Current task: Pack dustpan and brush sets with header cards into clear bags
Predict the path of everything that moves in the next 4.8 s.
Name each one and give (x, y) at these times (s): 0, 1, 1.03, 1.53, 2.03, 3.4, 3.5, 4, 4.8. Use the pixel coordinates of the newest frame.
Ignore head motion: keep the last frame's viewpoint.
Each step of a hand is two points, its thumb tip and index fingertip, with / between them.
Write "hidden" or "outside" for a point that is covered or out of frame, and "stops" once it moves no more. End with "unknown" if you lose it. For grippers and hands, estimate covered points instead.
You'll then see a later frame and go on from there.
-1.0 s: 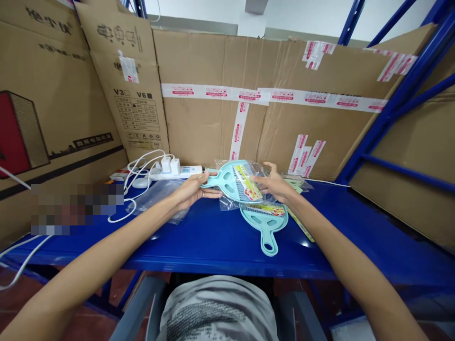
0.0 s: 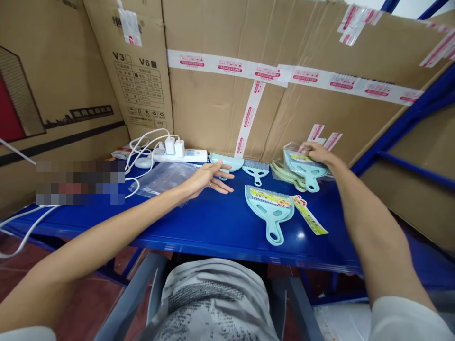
bagged light blue dustpan and brush set: (304, 166) (288, 169) stops
light blue dustpan and brush set with header card: (270, 206) (270, 206) (270, 206) (270, 206) (241, 196) (253, 162) (255, 160) (260, 158) (267, 153)
clear plastic bag: (166, 179) (166, 179) (166, 179) (166, 179) (166, 179) (175, 182) (176, 182) (174, 181) (207, 186)
left hand: (225, 157)/(233, 168) (225, 158)/(231, 171) (225, 158)/(231, 171) (230, 173)/(230, 177) (237, 202)/(234, 188) (181, 170)/(173, 165) (174, 178)/(168, 173) (179, 180)/(166, 175) (206, 169)/(207, 154)
right hand: (305, 152)/(298, 152) (302, 177)/(301, 178) (301, 178)/(301, 178) (285, 226)/(259, 184) (237, 215)/(243, 184) (262, 177)/(264, 154) (264, 174)/(267, 152) (266, 174)/(269, 150) (273, 167)/(280, 145)

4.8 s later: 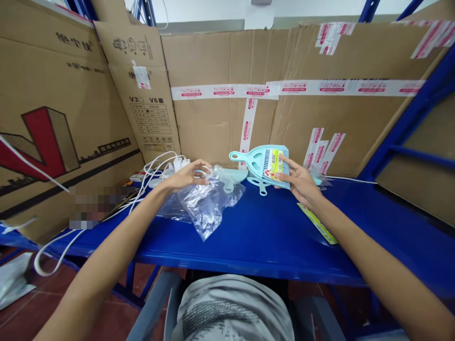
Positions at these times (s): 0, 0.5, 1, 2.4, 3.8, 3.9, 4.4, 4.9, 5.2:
light blue dustpan and brush set with header card: (266, 163) (271, 160) (284, 155) (248, 216) (246, 180) (247, 180) stops
clear plastic bag: (210, 201) (225, 197) (249, 228) (226, 249) (232, 185) (233, 185) (235, 182) (237, 184) (240, 183)
left hand: (209, 185)/(209, 170) (218, 182)/(213, 179) (218, 207)/(225, 218) (237, 213)/(236, 204) (218, 171)/(229, 168) (218, 170)/(229, 168) (219, 172)/(223, 177) stops
right hand: (272, 176)/(278, 154) (279, 173)/(283, 152) (290, 166)/(297, 145) (266, 217)/(244, 191) (258, 192)/(258, 165) (259, 191)/(259, 163) (260, 191)/(263, 161) (257, 193)/(260, 162) (270, 171)/(270, 162)

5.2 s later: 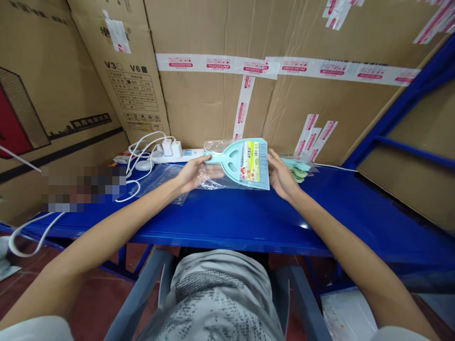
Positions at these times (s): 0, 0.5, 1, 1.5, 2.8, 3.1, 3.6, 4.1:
light blue dustpan and brush set with header card: (244, 163) (240, 164) (239, 161) (241, 164) (318, 136) (297, 148) (290, 158) (290, 157)
clear plastic bag: (234, 166) (239, 166) (244, 163) (246, 167) (316, 137) (296, 149) (289, 158) (289, 157)
left hand: (212, 157)/(220, 159) (208, 154)/(215, 161) (205, 150)/(209, 156) (208, 152)/(211, 158) (216, 165)/(220, 163) (218, 166)/(220, 166) (218, 168)/(220, 168) (130, 130)/(138, 130)
right hand: (264, 154)/(264, 146) (264, 161)/(265, 153) (268, 156)/(270, 153) (259, 165)/(257, 158) (320, 130)/(313, 127) (299, 140)/(293, 140) (308, 165)/(305, 159) (301, 155)/(303, 151)

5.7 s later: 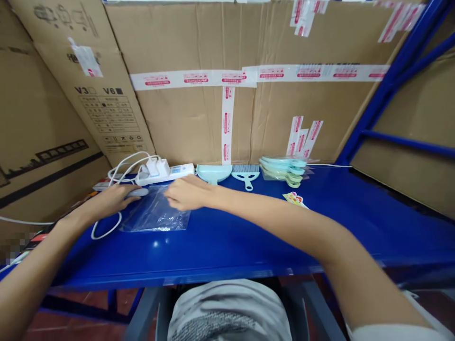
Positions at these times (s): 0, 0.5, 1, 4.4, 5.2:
small white oval device: (138, 192) (125, 190) (119, 191) (125, 199) (125, 199)
left hand: (140, 196)/(143, 192) (126, 192)/(131, 186) (119, 192)/(119, 190) (176, 190)/(175, 186) (209, 195)/(211, 192)
right hand: (173, 198)/(177, 201) (134, 193)/(130, 182) unknown

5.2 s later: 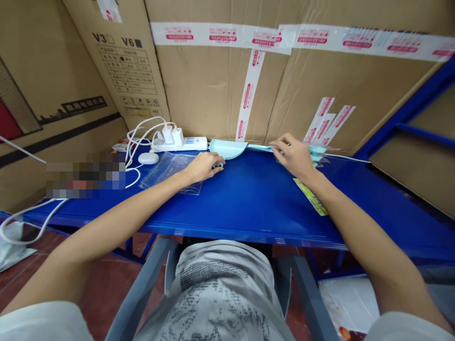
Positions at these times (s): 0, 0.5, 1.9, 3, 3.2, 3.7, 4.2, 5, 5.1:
light blue dustpan: (227, 149) (247, 168) (261, 187) (253, 163) (252, 162) (252, 161) (250, 166) (245, 182) (246, 181)
small light blue brush: (260, 148) (288, 140) (262, 183) (253, 166) (252, 164) (251, 167) (249, 167) (245, 179) (246, 178)
yellow-green header card: (311, 197) (311, 197) (311, 197) (311, 197) (311, 197) (311, 197) (311, 197) (310, 200) (299, 188)
left hand: (223, 168)/(225, 165) (217, 169)/(217, 170) (230, 180)/(237, 165) (226, 157)/(227, 155) (230, 161)/(228, 157) (232, 163)/(229, 161) (231, 163)/(228, 160) (228, 171)/(235, 172) (223, 176)/(237, 175)
right hand: (275, 147)/(270, 146) (338, 112)/(334, 118) (233, 180)/(228, 179) (257, 161)/(259, 151) (256, 161)/(259, 150) (255, 161)/(258, 151) (255, 157)/(257, 153) (296, 186)/(297, 183) (292, 175)/(293, 174)

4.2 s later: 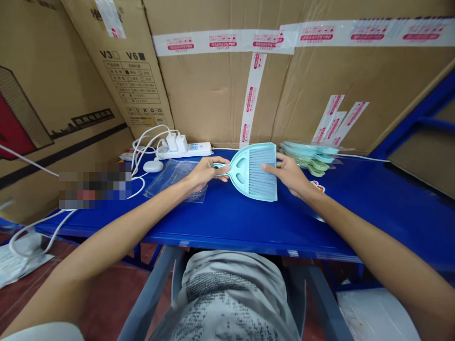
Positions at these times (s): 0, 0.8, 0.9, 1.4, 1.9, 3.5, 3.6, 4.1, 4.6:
clear plastic bag: (176, 180) (176, 180) (176, 180) (176, 180) (176, 180) (176, 180) (176, 180) (176, 180) (217, 184)
light blue dustpan: (255, 171) (250, 189) (251, 188) (257, 195) (257, 195) (256, 197) (254, 194) (255, 184) (286, 151)
small light blue brush: (254, 173) (250, 186) (251, 185) (257, 194) (257, 194) (254, 197) (253, 194) (253, 184) (284, 151)
yellow-green header card: (318, 189) (322, 209) (308, 196) (260, 167) (260, 178) (260, 189) (260, 187) (262, 182) (297, 150)
left hand: (234, 170)/(231, 166) (231, 178)/(240, 178) (227, 183)/(242, 182) (237, 179)/(238, 178) (236, 183)/(248, 185) (244, 196)/(235, 170) (240, 190)/(234, 172) (235, 171)/(238, 171) (232, 197)/(234, 195)
right hand: (260, 163)/(262, 158) (306, 192)/(306, 188) (300, 181)/(302, 180) (272, 163)/(281, 155) (270, 177)/(272, 167) (269, 188)/(271, 189) (267, 184)/(271, 187) (255, 171)/(255, 171) (292, 144)/(297, 142)

